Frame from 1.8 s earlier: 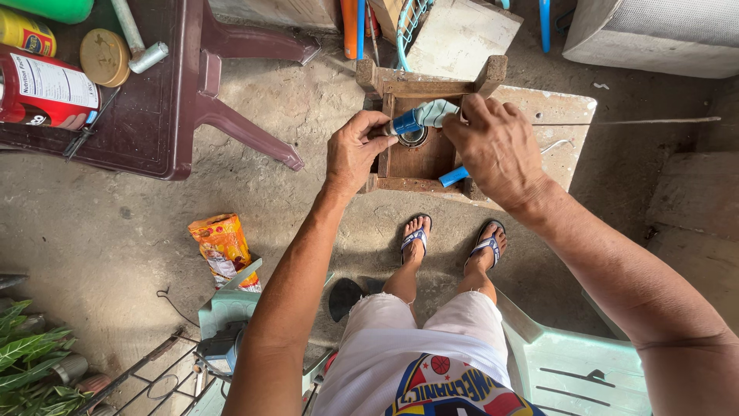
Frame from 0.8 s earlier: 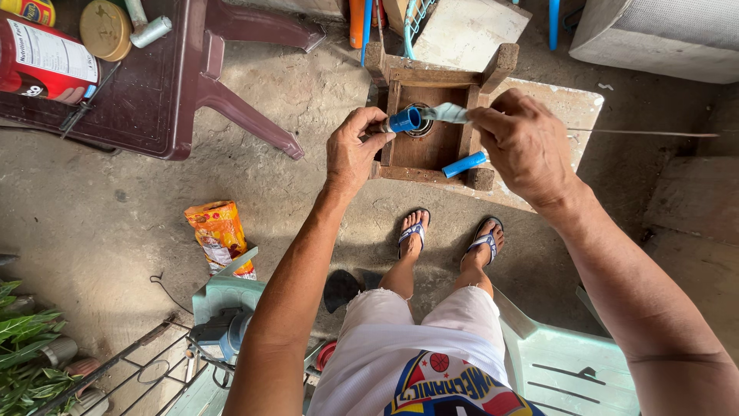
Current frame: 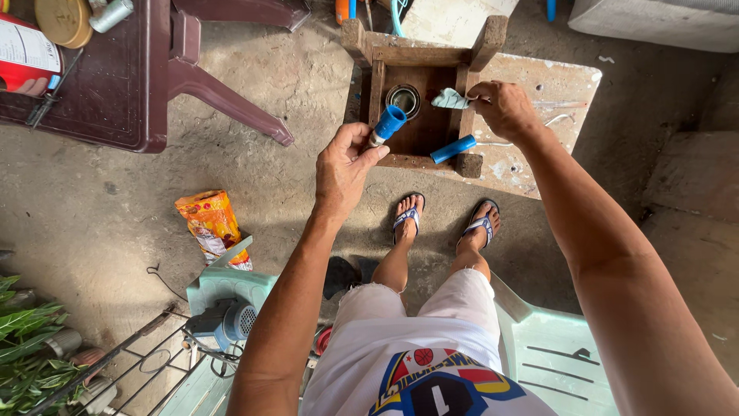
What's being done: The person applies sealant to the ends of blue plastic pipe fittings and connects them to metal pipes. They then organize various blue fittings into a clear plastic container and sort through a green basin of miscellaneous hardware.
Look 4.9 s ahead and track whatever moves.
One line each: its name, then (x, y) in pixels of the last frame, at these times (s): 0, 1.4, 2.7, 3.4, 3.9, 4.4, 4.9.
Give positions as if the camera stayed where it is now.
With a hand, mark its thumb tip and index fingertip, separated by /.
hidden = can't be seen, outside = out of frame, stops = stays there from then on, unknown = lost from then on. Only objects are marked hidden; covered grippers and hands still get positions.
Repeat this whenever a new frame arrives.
blue fitting with metal nozzle: (387, 125) (420, 123) (474, 148) (483, 162) (486, 169) (493, 168) (497, 150)
short blue plastic pipe: (453, 149) (511, 92) (560, 155) (562, 173) (560, 180) (565, 183) (565, 168)
hacksaw blade with wrapped end: (525, 104) outside stops
left hand: (385, 148)/(375, 131) (400, 144)/(406, 131) (446, 152)/(441, 152) (455, 159)/(447, 164) (460, 165)/(453, 172) (468, 165)/(460, 172) (470, 156)/(473, 142)
right hand: (472, 101)/(470, 100) (531, 84)/(522, 74) (550, 175)/(544, 151) (548, 197)/(549, 161) (544, 202)/(549, 168) (549, 197)/(557, 166) (550, 182)/(561, 151)

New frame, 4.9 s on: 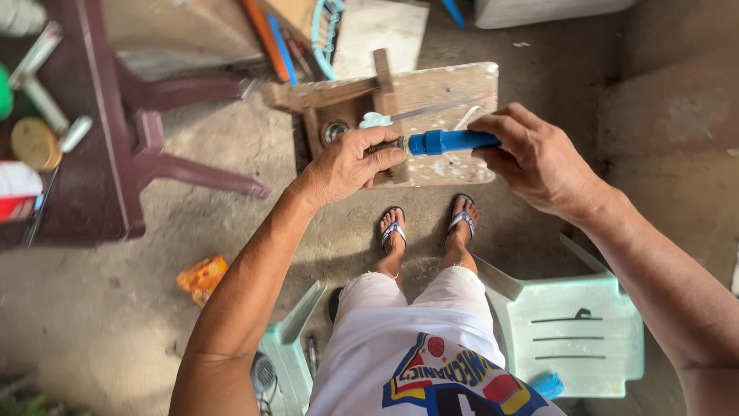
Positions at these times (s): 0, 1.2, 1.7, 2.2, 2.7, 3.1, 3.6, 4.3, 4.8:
blue fitting with metal nozzle: (420, 143) (407, 147) (442, 147) (522, 106) (518, 87) (523, 90) (554, 108) stops
short blue plastic pipe: (466, 140) (451, 140) (474, 138) (545, 103) (531, 88) (541, 93) (577, 110) stops
left hand: (402, 157)/(406, 144) (387, 161)/(388, 150) (377, 164)/(385, 143) (205, 145)/(203, 137) (231, 157)/(228, 151) (225, 151)/(222, 146) (236, 151)/(237, 145) (250, 150)/(254, 147) (228, 149)/(231, 137)
right hand: (478, 154)/(475, 125) (375, 157)/(384, 149) (421, 148)/(420, 151) (511, 99)/(504, 106) (509, 77)/(504, 84) (512, 82)/(510, 91) (403, 128)/(403, 130) (294, 194)/(294, 194) (298, 186)/(305, 185)

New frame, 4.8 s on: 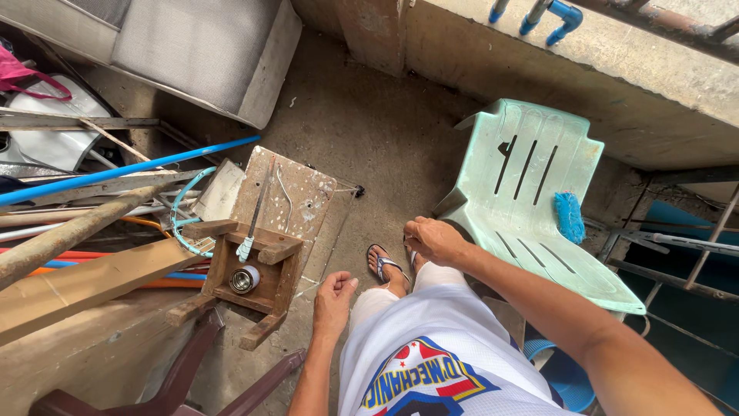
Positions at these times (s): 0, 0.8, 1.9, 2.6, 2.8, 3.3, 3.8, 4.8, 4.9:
metal pipe with straight blue adapter: (499, 9) (499, 9) (499, 9) (499, 9) (499, 9) (499, 9) (497, 0) (403, 72) (393, 75)
left hand: (354, 281)/(349, 275) (382, 255)/(376, 250) (378, 260)/(372, 259) (359, 236)/(356, 233) (355, 226)/(351, 224) (365, 225)/(361, 225) (363, 224)/(359, 226) (381, 138)/(385, 143) (375, 115)/(381, 116)
right hand: (409, 243)/(412, 237) (473, 232)/(478, 226) (455, 214)/(462, 210) (486, 123)/(489, 125) (507, 76)/(510, 79) (484, 5)/outside outside (435, 81)/(432, 82) (424, 85)/(422, 86)

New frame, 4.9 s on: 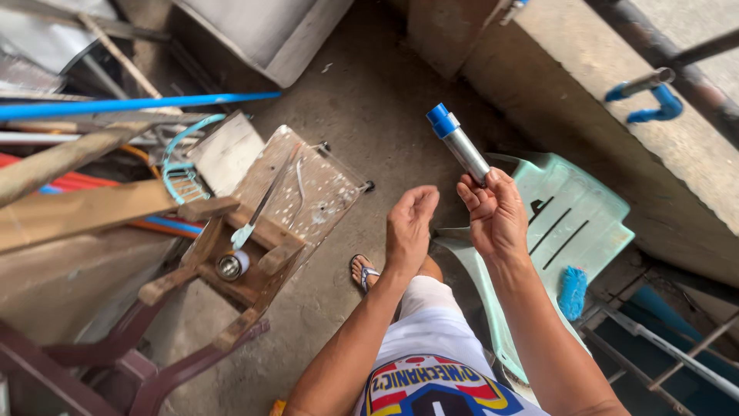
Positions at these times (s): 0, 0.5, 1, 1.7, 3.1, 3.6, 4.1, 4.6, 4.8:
metal pipe with straight blue adapter: (458, 143) (403, 188) (387, 183) (360, 229) (343, 261) (379, 245) (433, 238) (510, 84) (525, 35)
left hand: (433, 196)/(435, 191) (412, 210)/(425, 197) (393, 200)/(403, 178) (375, 240)/(379, 221) (363, 265)/(346, 249) (394, 259)/(379, 236) (433, 260)/(419, 231) (370, 300)/(364, 289) (362, 312)/(355, 303)
right hand: (493, 175)/(489, 171) (430, 233)/(447, 219) (420, 236)/(421, 220) (427, 237)/(423, 230) (418, 253)/(417, 249) (400, 282)/(396, 257) (420, 272)/(421, 258) (491, 103)/(494, 107) (503, 51)/(507, 59)

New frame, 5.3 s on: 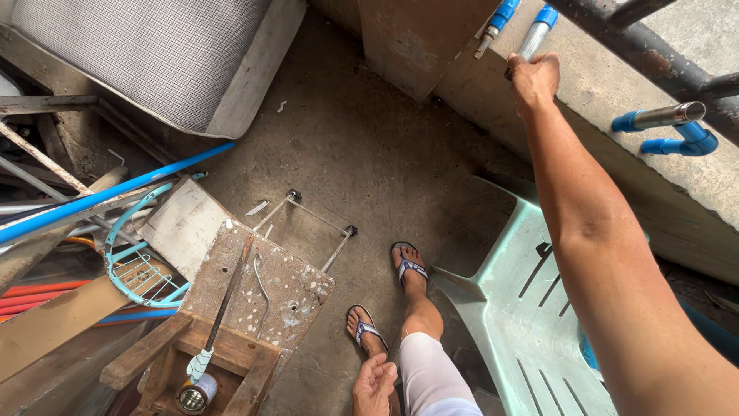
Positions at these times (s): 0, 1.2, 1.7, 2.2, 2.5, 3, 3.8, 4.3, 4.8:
left hand: (393, 367)/(384, 355) (392, 379)/(391, 359) (425, 400)/(419, 374) (503, 350)/(484, 323) (489, 337)/(468, 319) (484, 333)/(450, 332) outside outside outside
right hand: (511, 56)/(532, 63) (570, 360)/(583, 338) (643, 397)/(655, 382) (544, 361)/(539, 337) (526, 324)/(513, 302) (508, 327)/(485, 306) outside outside outside

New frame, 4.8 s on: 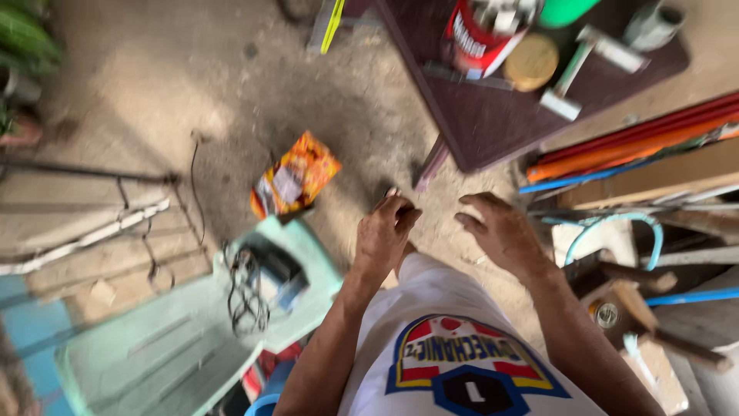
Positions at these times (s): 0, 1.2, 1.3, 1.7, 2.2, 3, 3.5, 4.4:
left hand: (419, 212)/(411, 209) outside outside (509, 43)/(526, 41) (442, 219)/(454, 225) (462, 233)/(476, 234) (479, 118)/(493, 107) outside
right hand: (458, 218)/(463, 202) outside outside (505, 61)/(516, 78) (430, 230)/(432, 245) (451, 254)/(455, 263) (485, 145)/(499, 151) outside

